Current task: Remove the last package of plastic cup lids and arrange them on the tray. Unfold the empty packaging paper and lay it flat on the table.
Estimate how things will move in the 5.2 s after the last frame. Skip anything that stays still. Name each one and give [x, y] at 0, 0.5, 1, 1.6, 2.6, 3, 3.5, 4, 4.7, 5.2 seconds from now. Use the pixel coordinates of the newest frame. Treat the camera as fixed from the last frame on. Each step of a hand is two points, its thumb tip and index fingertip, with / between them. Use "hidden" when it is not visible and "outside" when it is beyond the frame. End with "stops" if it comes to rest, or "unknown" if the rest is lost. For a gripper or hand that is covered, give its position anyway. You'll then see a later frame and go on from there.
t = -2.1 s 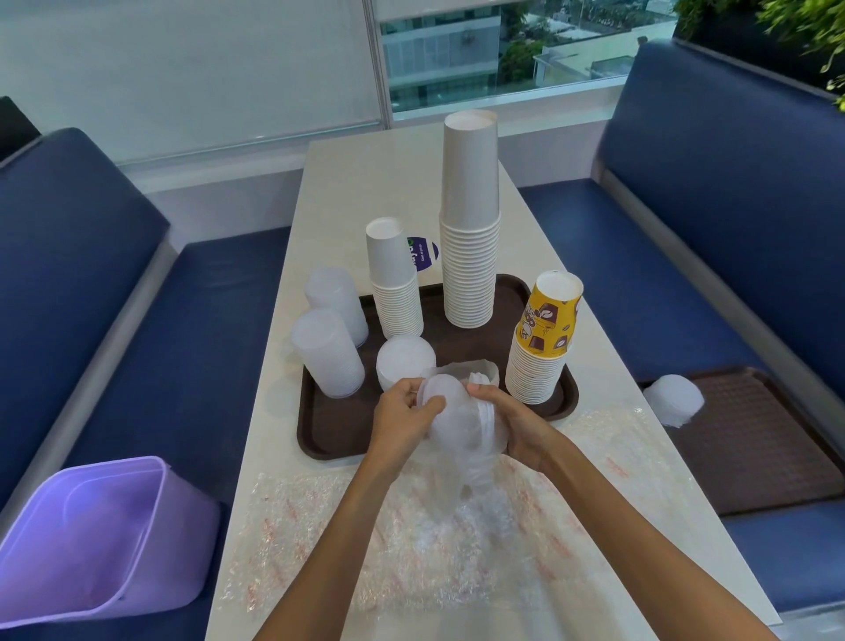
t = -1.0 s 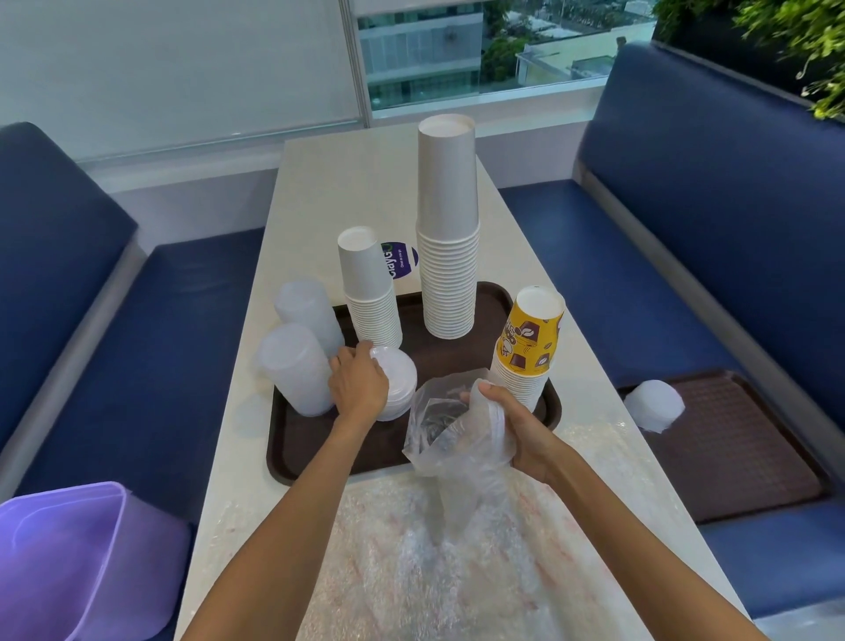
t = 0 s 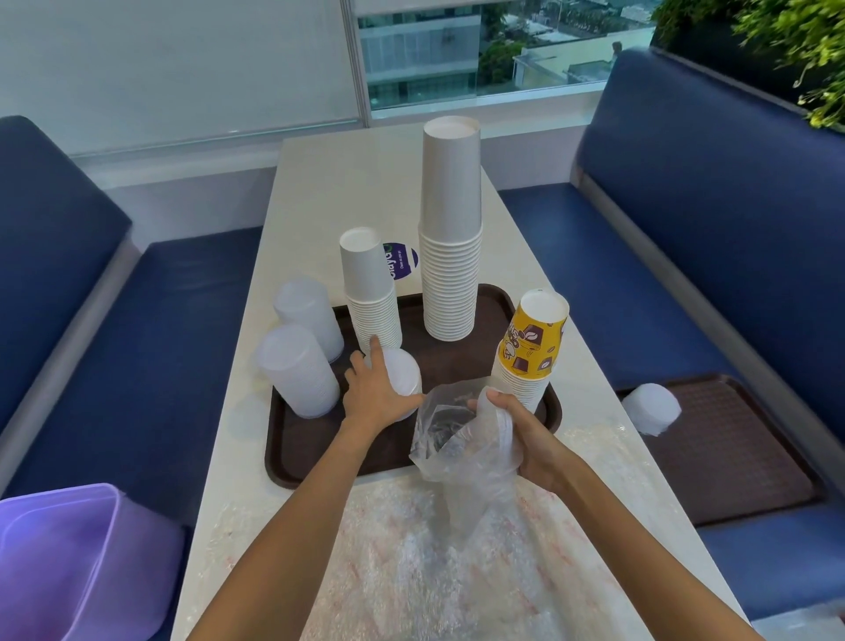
clear plastic bag: [463, 447] [463, 446] [452, 456] [464, 464] [454, 443] [461, 438] [462, 440] [459, 434] [451, 438] [414, 466]
small bunch of plastic lids: [495, 426] [496, 424] [474, 426] [441, 431] [384, 362] [394, 367] [401, 366] [399, 367] [387, 371] [387, 371]
left hand: [430, 392]/[373, 336] [429, 393]/[374, 332] [444, 388]/[447, 381] [435, 416]/[436, 423] [358, 351]/[357, 341] [366, 345]/[361, 334] [425, 372]/[392, 324] [426, 381]/[382, 332] [383, 342]/[375, 322] [381, 429]/[380, 452]
right hand: [488, 393]/[471, 401] [489, 393]/[472, 400] [474, 391]/[451, 410] [447, 415]/[436, 410] [469, 393]/[463, 396] [473, 390]/[476, 392] [475, 391]/[476, 394] [473, 387]/[473, 391] [474, 383]/[469, 394] [420, 413]/[413, 399]

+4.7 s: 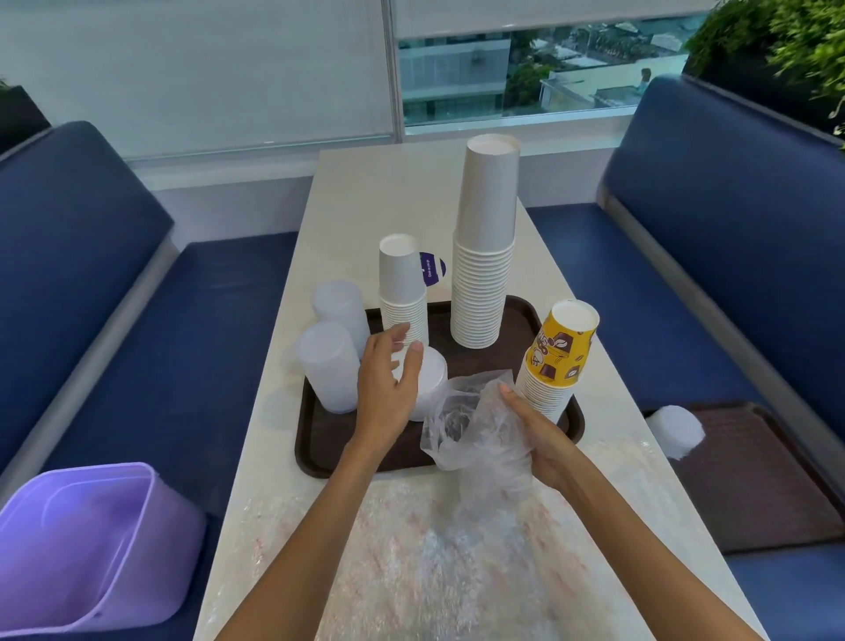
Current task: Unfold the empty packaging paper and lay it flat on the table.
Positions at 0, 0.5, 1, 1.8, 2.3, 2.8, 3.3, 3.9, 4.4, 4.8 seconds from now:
clear plastic bag: [477, 439] [442, 461] [414, 488] [390, 494] [390, 490] [386, 491] [426, 506] [406, 482] [413, 493] [410, 478]
left hand: [417, 341]/[409, 323] [413, 422]/[410, 445] [371, 438]/[347, 412] [329, 439]/[337, 437] [284, 446]/[293, 453] [287, 472]/[301, 486] [295, 482]/[262, 426] [352, 411]/[352, 416] [335, 397]/[338, 398] [324, 372]/[325, 377]
right hand: [501, 388]/[496, 398] [451, 410]/[442, 399] [423, 461]/[411, 430] [435, 442]/[433, 430] [473, 414]/[426, 434] [466, 430]/[451, 427] [447, 404]/[429, 418] [426, 456]/[431, 438] [466, 436]/[454, 427] [485, 423]/[454, 432]

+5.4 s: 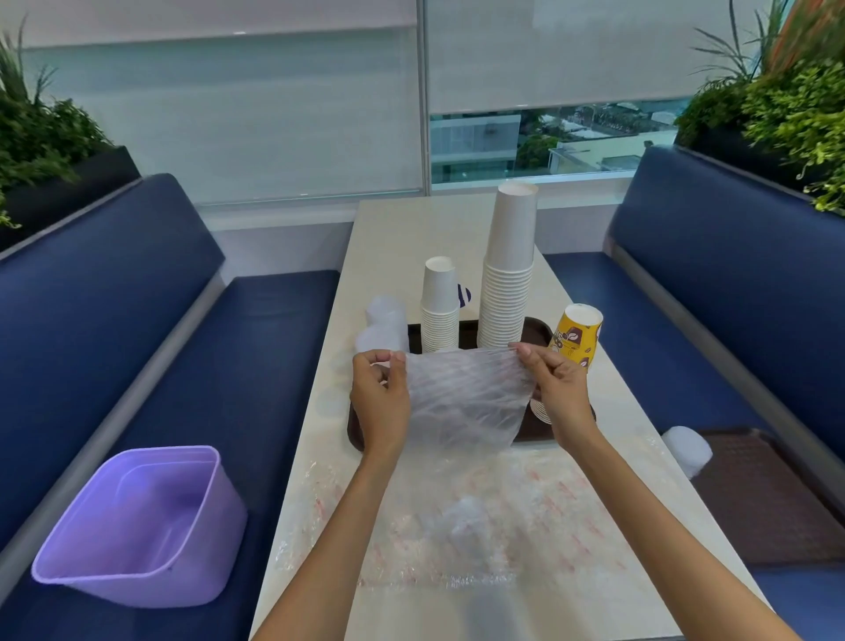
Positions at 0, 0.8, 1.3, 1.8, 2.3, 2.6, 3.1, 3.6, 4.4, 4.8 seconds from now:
clear plastic bag: [462, 407] [452, 412] [456, 411] [469, 424] [474, 419] [462, 434] [452, 440] [419, 442] [458, 443] [473, 490]
left hand: [398, 348]/[389, 352] [394, 359]/[400, 367] [391, 366]/[390, 369] [395, 379]/[402, 384] [381, 382]/[383, 399] [396, 368]/[383, 353] [427, 353]/[429, 358] [385, 354]/[385, 364] [357, 384]/[363, 397] [377, 414]/[383, 444]
right hand: [521, 347]/[510, 344] [505, 367]/[507, 330] [511, 362]/[501, 372] [534, 359]/[521, 358] [533, 340]/[524, 335] [484, 355]/[478, 353] [491, 384]/[479, 393] [487, 402]/[481, 426] [579, 364]/[551, 372] [541, 449]/[541, 454]

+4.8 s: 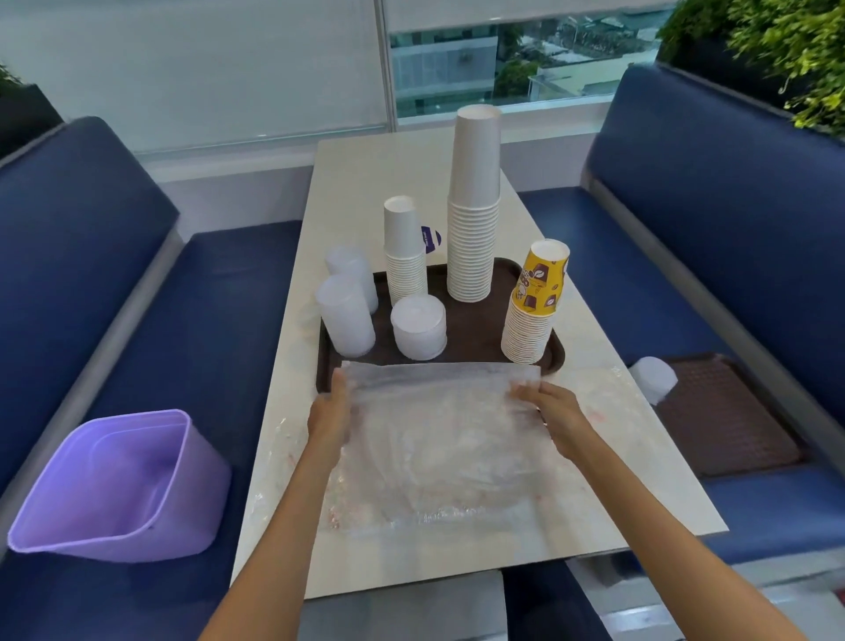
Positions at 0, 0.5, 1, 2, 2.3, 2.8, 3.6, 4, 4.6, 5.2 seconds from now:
clear plastic bag: [442, 434] [440, 455] [439, 457] [453, 450] [460, 460] [441, 460] [450, 456] [453, 453] [457, 455] [456, 460]
left hand: [340, 367]/[350, 397] [361, 446]/[359, 460] [351, 453]/[359, 469] [363, 457]/[368, 473] [367, 468]/[363, 477] [376, 450]/[364, 432] [392, 437]/[383, 426] [396, 435]/[384, 420] [387, 456]/[382, 429] [412, 474]/[392, 457]
right hand: [509, 389]/[509, 395] [503, 423]/[523, 398] [510, 422]/[531, 400] [539, 425]/[546, 407] [550, 438]/[563, 419] [440, 440]/[435, 419] [404, 434]/[404, 427] [465, 432]/[472, 396] [409, 455]/[403, 447] [461, 463]/[470, 425]

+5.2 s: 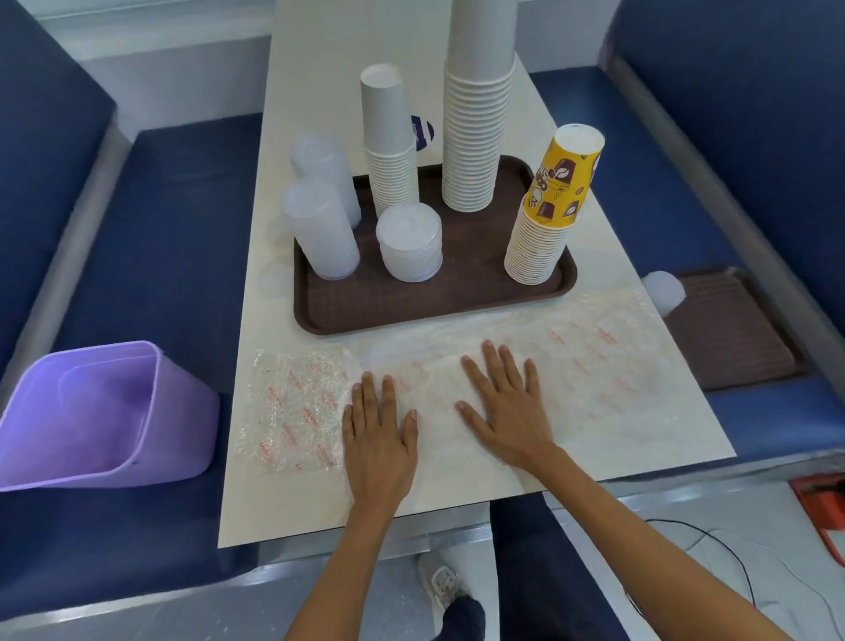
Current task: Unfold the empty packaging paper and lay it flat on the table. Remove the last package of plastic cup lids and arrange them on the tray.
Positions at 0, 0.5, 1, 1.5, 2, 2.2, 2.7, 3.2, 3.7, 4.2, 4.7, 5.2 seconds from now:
plastic-wrapped pack of lids: [663, 292] [663, 292] [663, 292] [663, 292] [663, 292] [668, 290] [652, 304] [753, 235] [715, 279] [491, 341] [447, 352] [439, 296]
left hand: [407, 406]/[385, 387] [409, 404]/[387, 393] [432, 373]/[415, 351] [725, 293]/[716, 281] [690, 270]/[666, 270] [667, 277]/[637, 274] [659, 294]/[631, 296] [766, 216]/[721, 215] [736, 257]/[667, 243] [480, 322]/[456, 309] [464, 395]/[413, 315] [467, 326]/[410, 264]
right hand: [461, 395]/[470, 352] [508, 388]/[518, 337] [537, 339]/[536, 326] [746, 275]/[726, 299] [729, 279]/[719, 292] [689, 287]/[693, 294] [664, 296]/[667, 300] [767, 229]/[751, 240] [733, 261]/[686, 271] [490, 356]/[498, 302] [451, 291]/[445, 302] [433, 249]/[446, 255]

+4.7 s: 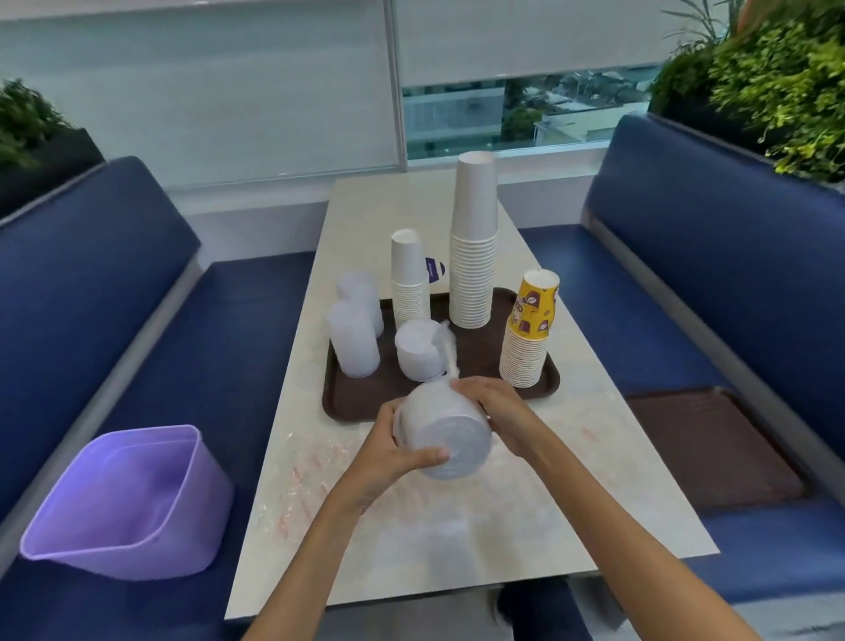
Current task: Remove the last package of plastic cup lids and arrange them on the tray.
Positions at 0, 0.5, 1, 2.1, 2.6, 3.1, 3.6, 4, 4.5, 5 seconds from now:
plastic-wrapped pack of lids: [444, 428] [439, 390] [437, 404] [438, 387] [437, 382] [434, 343] [415, 356] [414, 356] [425, 355] [433, 355]
left hand: [453, 456]/[418, 398] [461, 410]/[419, 362] [451, 420]/[414, 379] [414, 350]/[405, 345] [396, 348]/[402, 347] [424, 411]/[434, 415] [411, 356]/[393, 340] [399, 352]/[378, 338] [410, 354]/[402, 347] [434, 351]/[394, 333]
right hand: [448, 381]/[444, 390] [436, 351]/[446, 355] [449, 306]/[451, 307] [428, 361]/[421, 362] [437, 352]/[428, 370] [439, 338]/[421, 343] [428, 323]/[419, 314] [444, 328]/[438, 331] [449, 415]/[434, 411] [439, 328]/[431, 332]

